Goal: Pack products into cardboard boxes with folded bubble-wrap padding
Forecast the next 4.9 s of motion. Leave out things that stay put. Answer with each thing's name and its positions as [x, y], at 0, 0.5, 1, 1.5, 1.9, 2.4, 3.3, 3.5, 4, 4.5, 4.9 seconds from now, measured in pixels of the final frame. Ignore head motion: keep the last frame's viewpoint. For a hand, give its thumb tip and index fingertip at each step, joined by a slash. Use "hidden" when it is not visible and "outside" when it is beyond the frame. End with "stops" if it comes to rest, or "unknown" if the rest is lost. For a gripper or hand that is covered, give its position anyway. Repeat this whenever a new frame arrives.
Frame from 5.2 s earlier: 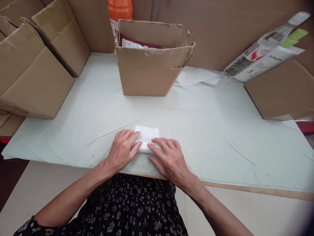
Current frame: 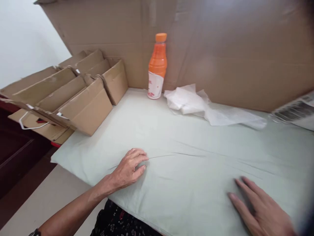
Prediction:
cardboard box with white carton: [86, 108] [79, 105] [146, 150] [135, 147] [127, 148] [138, 132] [148, 106] [154, 107] stops
bubble wrap sheet: [235, 118] [235, 118] [235, 118] [235, 118] [235, 118] [235, 118] [230, 132] [209, 154] [189, 177] [188, 177] [174, 179]
left hand: [140, 163]/[148, 158] [81, 108]/[83, 105] [85, 165]/[67, 149] [115, 161]/[112, 159] [112, 162]/[111, 154] [121, 149]/[116, 141] [133, 125]/[128, 116] [134, 139]/[125, 123] [163, 188]/[169, 168] [161, 203]/[172, 182] [151, 204]/[164, 206]

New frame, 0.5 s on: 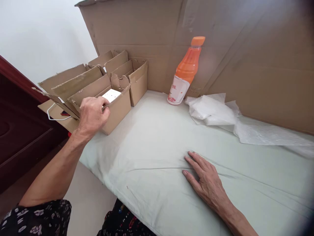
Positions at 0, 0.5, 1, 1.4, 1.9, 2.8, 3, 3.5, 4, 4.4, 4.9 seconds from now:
cardboard box with white carton: [105, 105] [166, 161] [164, 160] [155, 159] [163, 141] [173, 113] [186, 117] stops
bubble wrap sheet: [272, 136] [272, 136] [272, 136] [272, 136] [272, 136] [275, 158] [250, 182] [221, 204] [222, 205] [202, 202] [199, 193]
left hand: [107, 108]/[109, 106] [112, 172]/[102, 155] [134, 167]/[129, 163] [130, 168]/[127, 158] [140, 155]/[134, 145] [153, 131]/[147, 120] [154, 147]/[147, 128] [187, 209]/[193, 187] [187, 229]/[204, 208] [173, 226]/[190, 233] [181, 219]/[188, 203]
right hand: [186, 169]/[183, 157] [196, 196]/[194, 180] outside/[196, 180] outside/[191, 176] [188, 173]/[189, 165] [255, 176]/[245, 169] [238, 222]/[225, 214] outside outside/[198, 231] [207, 218]/[198, 204] outside/[190, 228]

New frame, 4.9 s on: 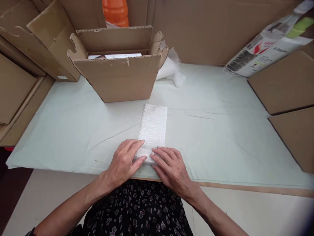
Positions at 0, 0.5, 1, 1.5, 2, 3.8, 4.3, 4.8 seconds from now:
cardboard box with white carton: [120, 68] [120, 68] [120, 68] [120, 68] [120, 68] [109, 118] [105, 117] [130, 118]
bubble wrap sheet: [153, 132] [152, 133] [151, 138] [150, 141] [144, 151] hidden [169, 112] [167, 109]
left hand: [144, 156]/[146, 143] [142, 152]/[146, 140] [141, 150]/[144, 138] [140, 145]/[141, 134] [139, 154]/[131, 133] [98, 147]/[98, 152] [100, 148]/[102, 153] [106, 149]/[94, 134]
right hand: [155, 165]/[150, 158] [159, 159]/[156, 152] [159, 159]/[157, 151] [157, 156]/[156, 146] [155, 159]/[152, 146] unknown

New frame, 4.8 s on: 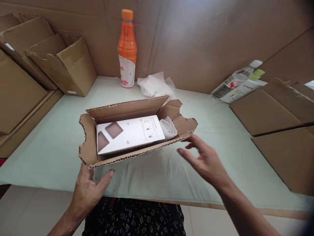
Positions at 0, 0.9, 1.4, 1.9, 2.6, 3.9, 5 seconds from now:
cardboard box with white carton: [135, 134] [177, 132] hidden hidden [276, 107] [254, 103] [254, 103]
cardboard box with red snack packets: [66, 66] [66, 66] [66, 66] [66, 66] [66, 66] hidden [116, 130]
left hand: [110, 165]/[98, 148] [149, 140]/[140, 138] [189, 150]/[191, 138] [186, 153]/[192, 148] [186, 154]/[193, 149] unknown
right hand: [178, 146]/[179, 138] [187, 170]/[188, 144] unknown

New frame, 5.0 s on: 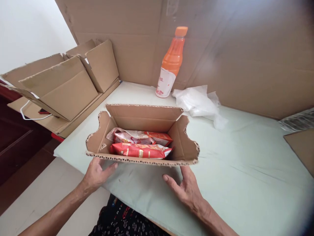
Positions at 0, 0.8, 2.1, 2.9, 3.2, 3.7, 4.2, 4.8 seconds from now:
cardboard box with red snack packets: [142, 138] [161, 112] [158, 110] [154, 111] [155, 112] [155, 111] [152, 110] [152, 110]
long bubble wrap strip: [216, 115] [216, 115] [230, 158] [271, 176] stops
folded white wrap piece: [196, 102] [196, 102] [196, 102] [196, 102] [196, 102] [196, 102] [202, 112] [256, 114]
left hand: [118, 162]/[114, 152] [143, 133]/[137, 125] [137, 130]/[132, 128] [136, 131]/[131, 128] stops
right hand: [166, 174]/[168, 156] [205, 136]/[203, 127] [202, 143]/[203, 133] [213, 131]/[204, 122] [208, 147]/[207, 143] [199, 150]/[192, 135] [203, 125]/[204, 116] [260, 129]/[258, 120]

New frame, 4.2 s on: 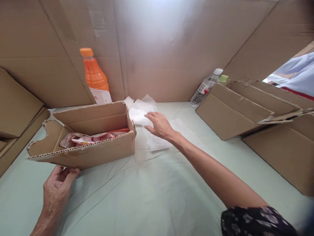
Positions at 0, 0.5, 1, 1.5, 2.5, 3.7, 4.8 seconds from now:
cardboard box with red snack packets: [86, 138] [85, 138] [86, 137] [87, 149] [87, 149] [87, 149] [94, 138]
folded white wrap piece: [140, 116] [169, 106] [167, 111] stops
bubble wrap sheet: [156, 138] [156, 138] [151, 127] [150, 143] [152, 175] [146, 195] [152, 161]
left hand: [78, 169]/[74, 167] [77, 170]/[74, 168] [77, 167]/[75, 167] [77, 205]/[64, 184] [146, 221]/[148, 198] [137, 207]/[141, 188] [59, 158]/[69, 149]
right hand: [145, 126]/[144, 118] [176, 115]/[174, 108] [159, 137]/[155, 133] [161, 162]/[159, 163] [161, 210]/[155, 208] [160, 211]/[152, 197] [165, 165]/[162, 160]

